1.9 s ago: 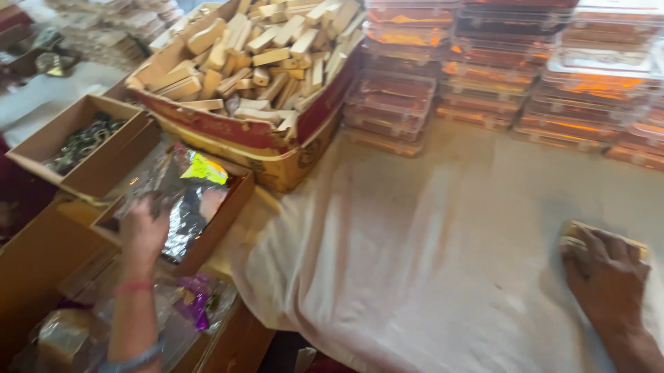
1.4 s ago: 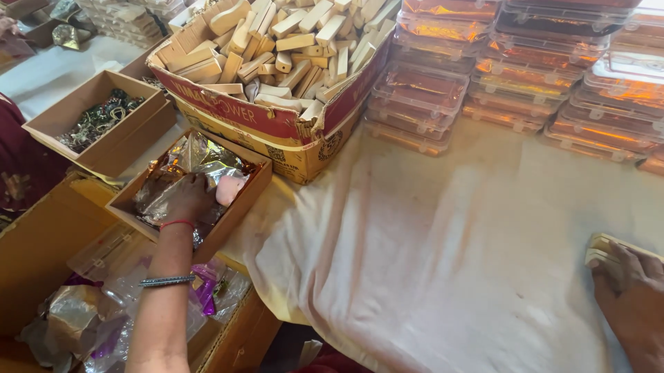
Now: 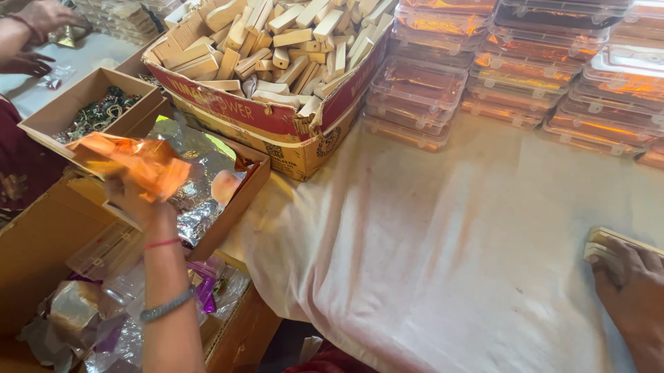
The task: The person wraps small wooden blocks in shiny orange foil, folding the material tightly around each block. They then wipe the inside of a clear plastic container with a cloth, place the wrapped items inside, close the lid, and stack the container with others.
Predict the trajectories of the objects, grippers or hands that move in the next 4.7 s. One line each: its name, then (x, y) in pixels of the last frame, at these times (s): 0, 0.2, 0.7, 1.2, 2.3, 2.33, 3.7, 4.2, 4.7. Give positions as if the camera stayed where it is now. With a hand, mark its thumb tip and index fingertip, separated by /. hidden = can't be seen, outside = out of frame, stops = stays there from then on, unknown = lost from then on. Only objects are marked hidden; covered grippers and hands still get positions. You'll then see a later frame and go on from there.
orange and silver foil sheet: (135, 164) (154, 178) (494, 237) (568, 295) (554, 281) (555, 276) (568, 290) stops
small bundle of wooden blocks: (610, 255) (610, 255) (610, 255) (610, 255) (610, 255) (610, 255) (636, 287) (530, 315) (564, 282)
left hand: (149, 155)/(160, 154) (209, 166)/(212, 158) (477, 245)/(481, 230) (535, 288)/(538, 238) (522, 302)/(515, 232) (521, 300)/(515, 231) (567, 313)/(557, 279) (537, 300)/(541, 275) (560, 315)/(556, 282)
right hand: (598, 260)/(614, 248) (598, 259)/(616, 248) (600, 272)/(619, 248) (573, 288)/(583, 266) (534, 284)/(546, 254) (531, 285)/(545, 255) (631, 297)/(662, 289) (529, 328)/(528, 302) (553, 285)/(565, 269)

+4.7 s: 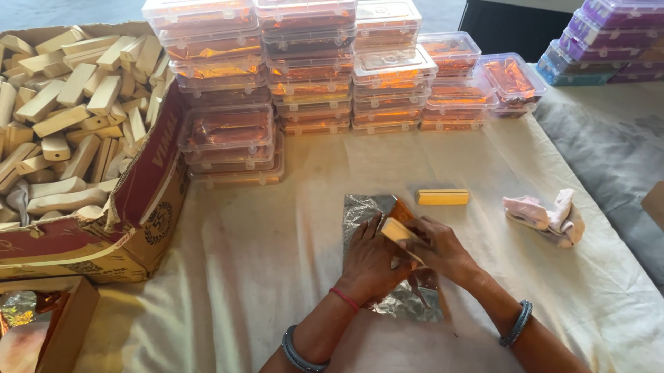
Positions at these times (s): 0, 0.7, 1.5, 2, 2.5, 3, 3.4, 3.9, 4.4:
small bundle of wooden blocks: (407, 238) (407, 219) (379, 218) (380, 217) (382, 218) (384, 220) (386, 222) stops
left hand: (415, 267)/(404, 241) (418, 274)/(402, 238) (418, 276)/(407, 249) (418, 275)/(409, 249) (416, 273)/(405, 241) (371, 224)/(368, 204) (369, 226)/(369, 210) (369, 228)/(371, 212) (377, 233)/(373, 194)
right hand: (399, 247)/(403, 227) (411, 223)/(410, 207) (384, 220)/(379, 205) (386, 221)/(380, 206) (402, 203)/(391, 186) (397, 201)/(394, 190) (397, 204)/(395, 189) (401, 208)/(400, 203) (408, 225)/(404, 221)

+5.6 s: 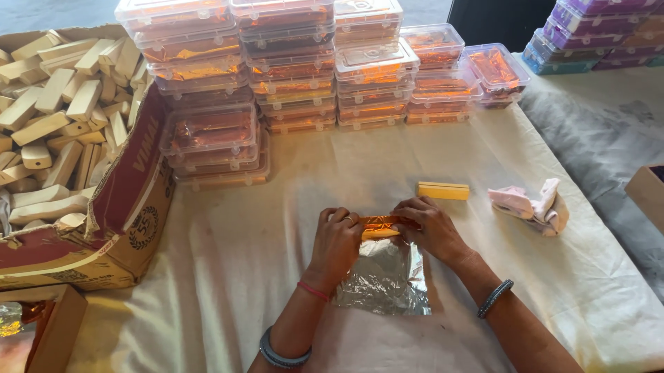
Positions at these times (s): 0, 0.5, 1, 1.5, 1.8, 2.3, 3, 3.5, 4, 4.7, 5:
orange and silver foil sheet: (384, 265) (383, 264) (383, 265) (384, 257) (387, 248) (380, 248) (385, 246) (372, 243) (368, 246) (368, 240) (370, 240)
left hand: (358, 235)/(361, 232) (361, 232)/(361, 219) (360, 234)/(361, 218) (354, 231)/(352, 213) (373, 240)/(377, 228) (350, 222)/(344, 226) (374, 235)/(369, 234) (397, 261)/(392, 256) (415, 288)/(407, 273) (417, 288)/(409, 264) (424, 293)/(409, 264)
right hand: (398, 228)/(394, 212) (399, 228)/(395, 215) (399, 233)/(395, 216) (397, 232)/(394, 215) (398, 226)/(396, 211) (396, 228)/(395, 211) (395, 232)/(391, 211) (394, 230)/(393, 216) (388, 241)/(391, 231) (389, 232)/(385, 211) (390, 232)/(386, 214)

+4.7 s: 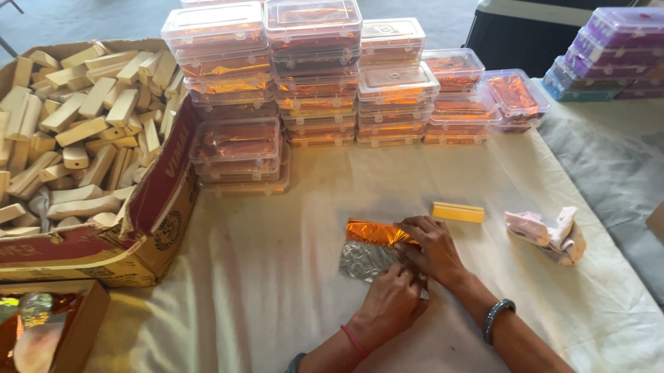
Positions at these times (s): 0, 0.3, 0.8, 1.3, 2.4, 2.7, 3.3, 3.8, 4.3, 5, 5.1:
orange and silver foil sheet: (380, 252) (381, 252) (382, 255) (385, 248) (381, 253) (380, 254) (382, 240) (381, 239) (379, 246) (376, 186) (379, 175)
left hand: (426, 303)/(419, 278) (432, 308)/(419, 278) (440, 327)/(422, 285) (440, 320)/(433, 278) (439, 317)/(431, 280) (436, 313)/(430, 277) (438, 315)/(431, 281) (435, 309)/(429, 282) (436, 312)/(428, 287) (441, 328)/(436, 322) (439, 323)/(431, 323)
right hand: (400, 245)/(397, 224) (401, 246)/(398, 227) (405, 246)/(403, 224) (406, 241)/(406, 226) (400, 255)/(397, 237) (400, 254)/(396, 237) (404, 244)/(407, 230) (400, 249)/(402, 234) (396, 255)/(395, 237) (389, 189)/(386, 180) (393, 178)/(389, 170)

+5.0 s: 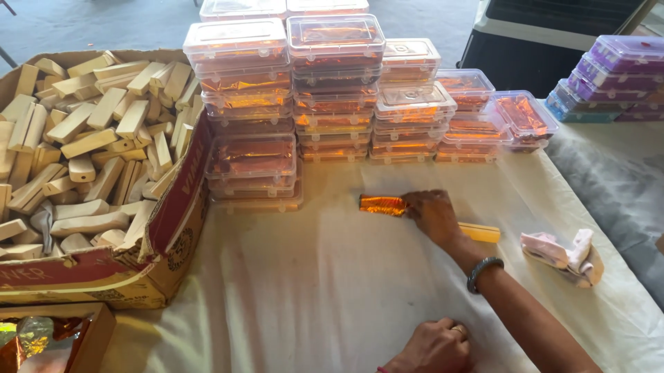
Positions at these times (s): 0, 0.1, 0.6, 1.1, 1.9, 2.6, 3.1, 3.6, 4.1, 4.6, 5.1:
orange and silver foil sheet: (394, 206) (396, 195) (409, 190) stops
orange and silver foil sheet: hidden hidden hidden outside outside outside outside outside (402, 303) (413, 280) (426, 295)
small bundle of wooden blocks: (475, 232) (475, 232) (475, 232) (418, 258) (415, 248) (416, 250) (417, 253) (423, 254) (452, 247) (462, 239) (455, 241)
left hand: (466, 356)/(459, 349) (463, 349)/(454, 350) (458, 346)/(453, 350) outside/(464, 372) outside outside outside outside (414, 298)/(411, 298) (393, 285)/(400, 285) (386, 273)/(393, 273)
right hand: (406, 209)/(403, 200) (409, 197)/(405, 189) (446, 196)/(444, 176) (422, 264)/(415, 241) (419, 252)/(416, 233) (422, 257)/(416, 234) (422, 259)/(417, 237) (430, 261)/(424, 239) (452, 249)/(451, 231) (453, 245)/(437, 240) (447, 256)/(444, 229)

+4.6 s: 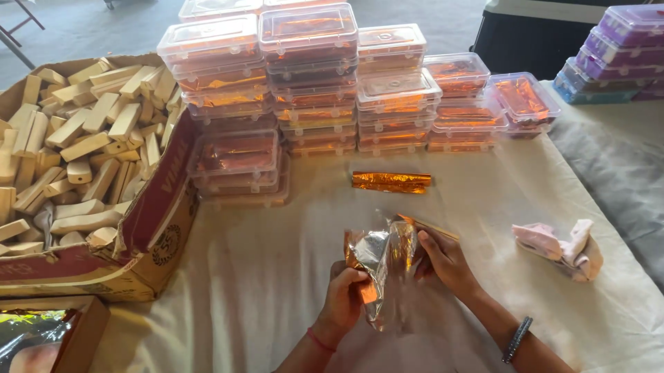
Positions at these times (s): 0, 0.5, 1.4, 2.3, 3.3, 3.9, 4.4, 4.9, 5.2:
orange and silver foil sheet: (382, 267) (396, 283) (389, 272) (383, 282) (395, 306) (395, 296) (398, 286) (381, 284) (382, 284)
left hand: (360, 273)/(366, 272) (359, 261)/(366, 261) (356, 260)/(358, 229) (352, 265)/(361, 241) (360, 288)/(386, 262) (359, 286)/(361, 272) (362, 289)/(365, 284) (324, 251)/(318, 256) (366, 256)/(369, 236)
right hand: (423, 233)/(410, 228) (416, 244)/(416, 217) (419, 244)/(415, 222) (406, 257)/(403, 237) (396, 257)/(401, 243) (416, 240)/(420, 236) (416, 246)/(415, 241) (380, 289)/(375, 254) (378, 291)/(375, 255)

